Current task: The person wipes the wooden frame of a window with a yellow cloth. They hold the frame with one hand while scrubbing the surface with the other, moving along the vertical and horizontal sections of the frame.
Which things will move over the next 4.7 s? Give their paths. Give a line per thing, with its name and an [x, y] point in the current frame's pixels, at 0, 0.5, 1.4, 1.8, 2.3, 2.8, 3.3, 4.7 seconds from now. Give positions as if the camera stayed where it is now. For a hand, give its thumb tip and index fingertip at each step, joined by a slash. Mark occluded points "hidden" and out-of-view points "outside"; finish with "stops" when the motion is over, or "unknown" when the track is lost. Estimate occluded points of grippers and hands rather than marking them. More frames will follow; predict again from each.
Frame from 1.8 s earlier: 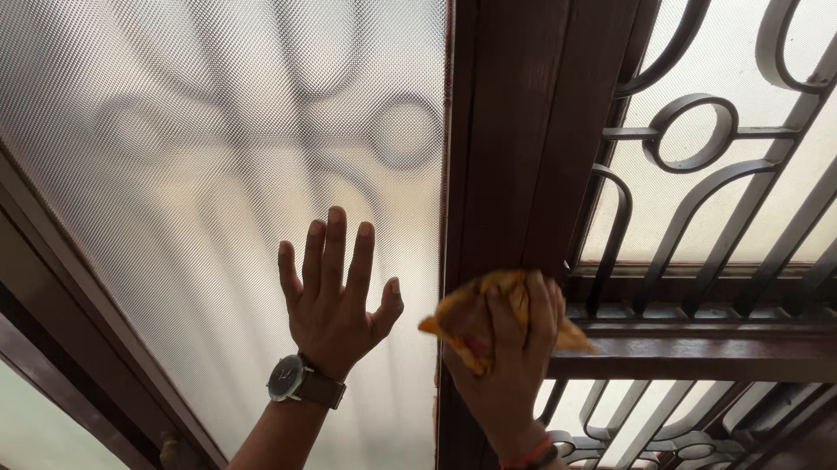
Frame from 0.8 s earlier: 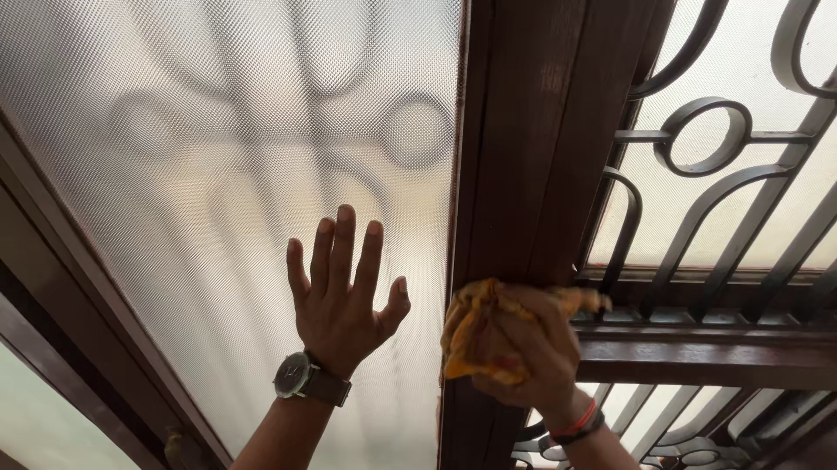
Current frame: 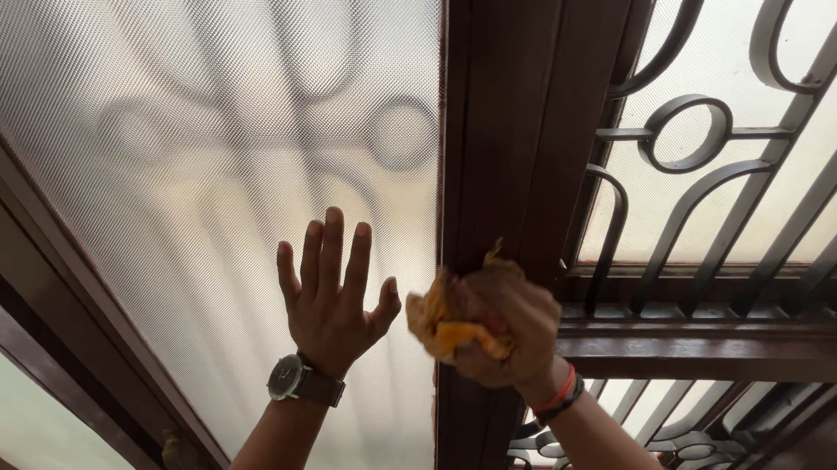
yellow cloth: [464, 317] [467, 302] [510, 306] [515, 268] [510, 279] [512, 273] [500, 286] [499, 318]
right hand: [462, 337]/[470, 286] [456, 328]/[474, 280] [464, 331]/[528, 289] [479, 307]/[504, 274] [481, 311]/[508, 283] [498, 302]/[517, 275] [479, 314]/[487, 290] [478, 336]/[500, 304]

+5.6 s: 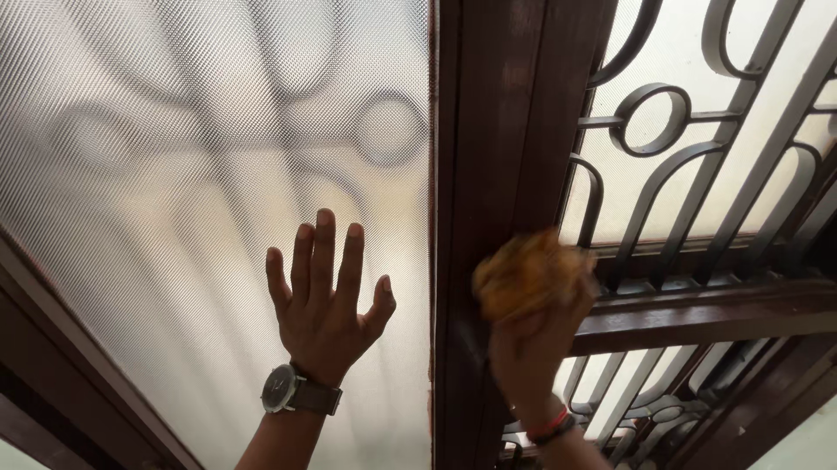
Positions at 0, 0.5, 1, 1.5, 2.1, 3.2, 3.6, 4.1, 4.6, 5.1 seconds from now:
yellow cloth: [527, 275] [541, 292] [551, 254] [559, 201] [563, 199] [554, 220] [557, 274] [558, 255] [551, 236] [551, 216]
left hand: [383, 273]/[356, 227] [400, 287]/[363, 243] [501, 241]/[465, 190] [495, 247]/[474, 198] [506, 246]/[481, 195] stops
right hand: [504, 304]/[550, 267] [525, 305]/[552, 274] [557, 283]/[565, 243] [563, 237]/[579, 193] [565, 226]/[576, 182] [557, 247]/[562, 207] [548, 284]/[554, 251] [558, 269]/[559, 234] [554, 254]/[561, 219] [561, 252]/[567, 208]

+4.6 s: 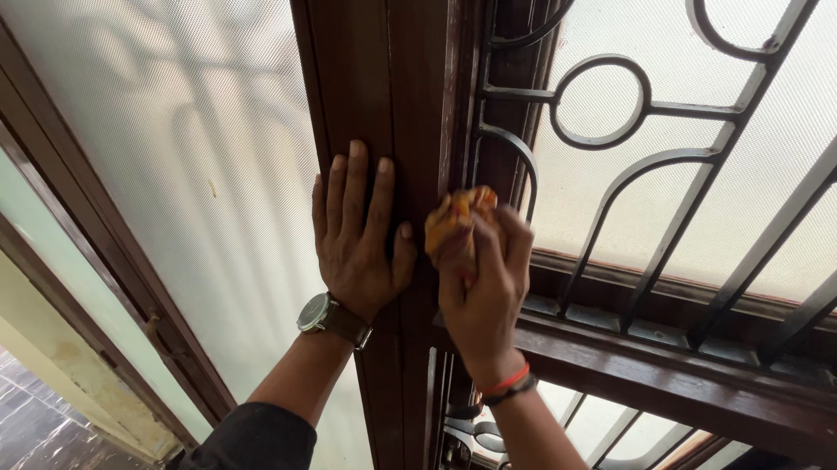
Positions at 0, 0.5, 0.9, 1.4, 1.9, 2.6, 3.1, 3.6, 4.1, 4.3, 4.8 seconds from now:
yellow cloth: [458, 226] [449, 201] [449, 250] [461, 271] [452, 237] [432, 244] [456, 233] [443, 249] [452, 232] [443, 289] [447, 267]
left hand: [401, 219]/[381, 162] [401, 221]/[379, 164] [399, 224]/[375, 171] [402, 231]/[377, 173] [399, 230]/[373, 176] [390, 229]/[374, 171] [396, 235]/[377, 179] [393, 238]/[363, 180] [398, 237]/[368, 179] stops
right hand: [460, 246]/[468, 211] [457, 243]/[464, 197] [455, 273]/[462, 233] [452, 287]/[465, 252] [443, 264]/[470, 224] [415, 262]/[443, 231] [452, 257]/[478, 222] [446, 271]/[457, 237] [449, 261]/[472, 229] [442, 292]/[463, 267] [447, 276]/[468, 248]

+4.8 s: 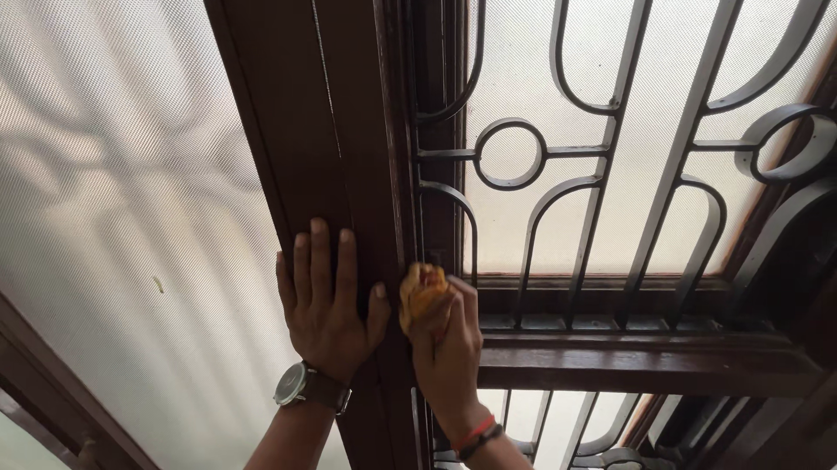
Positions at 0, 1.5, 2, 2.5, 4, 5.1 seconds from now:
yellow cloth: [424, 298] [429, 255] [428, 245] [427, 257] [423, 319] [426, 334]
right hand: [425, 305]/[437, 278] [425, 274]/[432, 255] [426, 265]/[431, 247] [427, 274]/[437, 247] [426, 323]/[431, 298] [422, 355]/[431, 334]

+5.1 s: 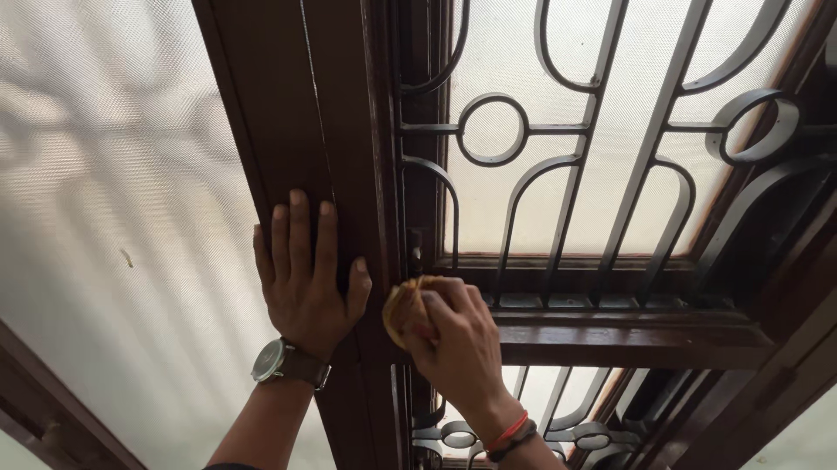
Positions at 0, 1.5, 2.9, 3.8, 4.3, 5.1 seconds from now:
yellow cloth: [411, 311] [414, 314] [423, 315] [418, 320] [478, 313] [452, 318]
left hand: [355, 256]/[326, 208] [356, 255]/[324, 207] [357, 255]/[326, 207] [357, 254]/[326, 206] [358, 256]/[327, 207] [391, 267]/[322, 206]
right hand: [407, 332]/[416, 310] [400, 329]/[410, 314] [410, 335]/[417, 315] [403, 339]/[414, 321] [457, 322]/[478, 317] [431, 321]/[460, 317]

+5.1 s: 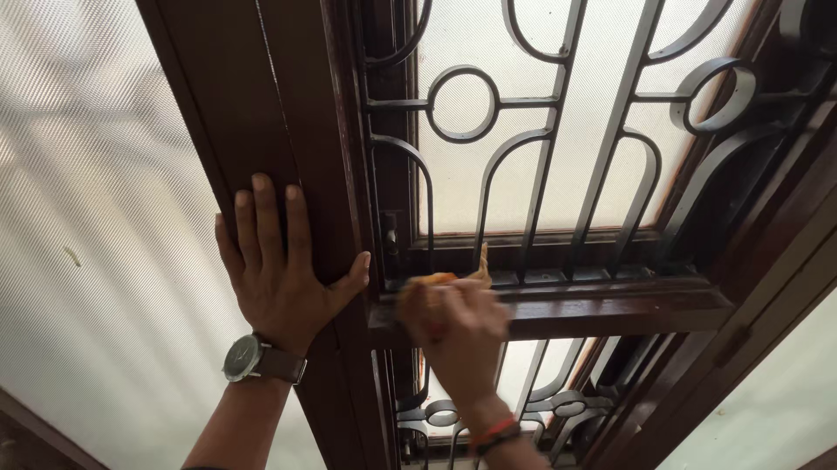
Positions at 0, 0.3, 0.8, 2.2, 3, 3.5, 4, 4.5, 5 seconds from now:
yellow cloth: [432, 300] [420, 302] [389, 302] [498, 284] [572, 295] [441, 300] [526, 295] [513, 297] [448, 300]
left hand: [367, 251]/[292, 190] [362, 249]/[288, 189] [354, 254]/[287, 199] [343, 257]/[305, 198] [343, 261]/[298, 211] stops
right hand: [411, 304]/[440, 298] [407, 318]/[428, 301] [378, 315]/[397, 298] [463, 301]/[497, 295] [539, 316]/[581, 305] [426, 315]/[443, 302] [502, 317]/[535, 298] [484, 315]/[519, 299] [431, 322]/[450, 304]

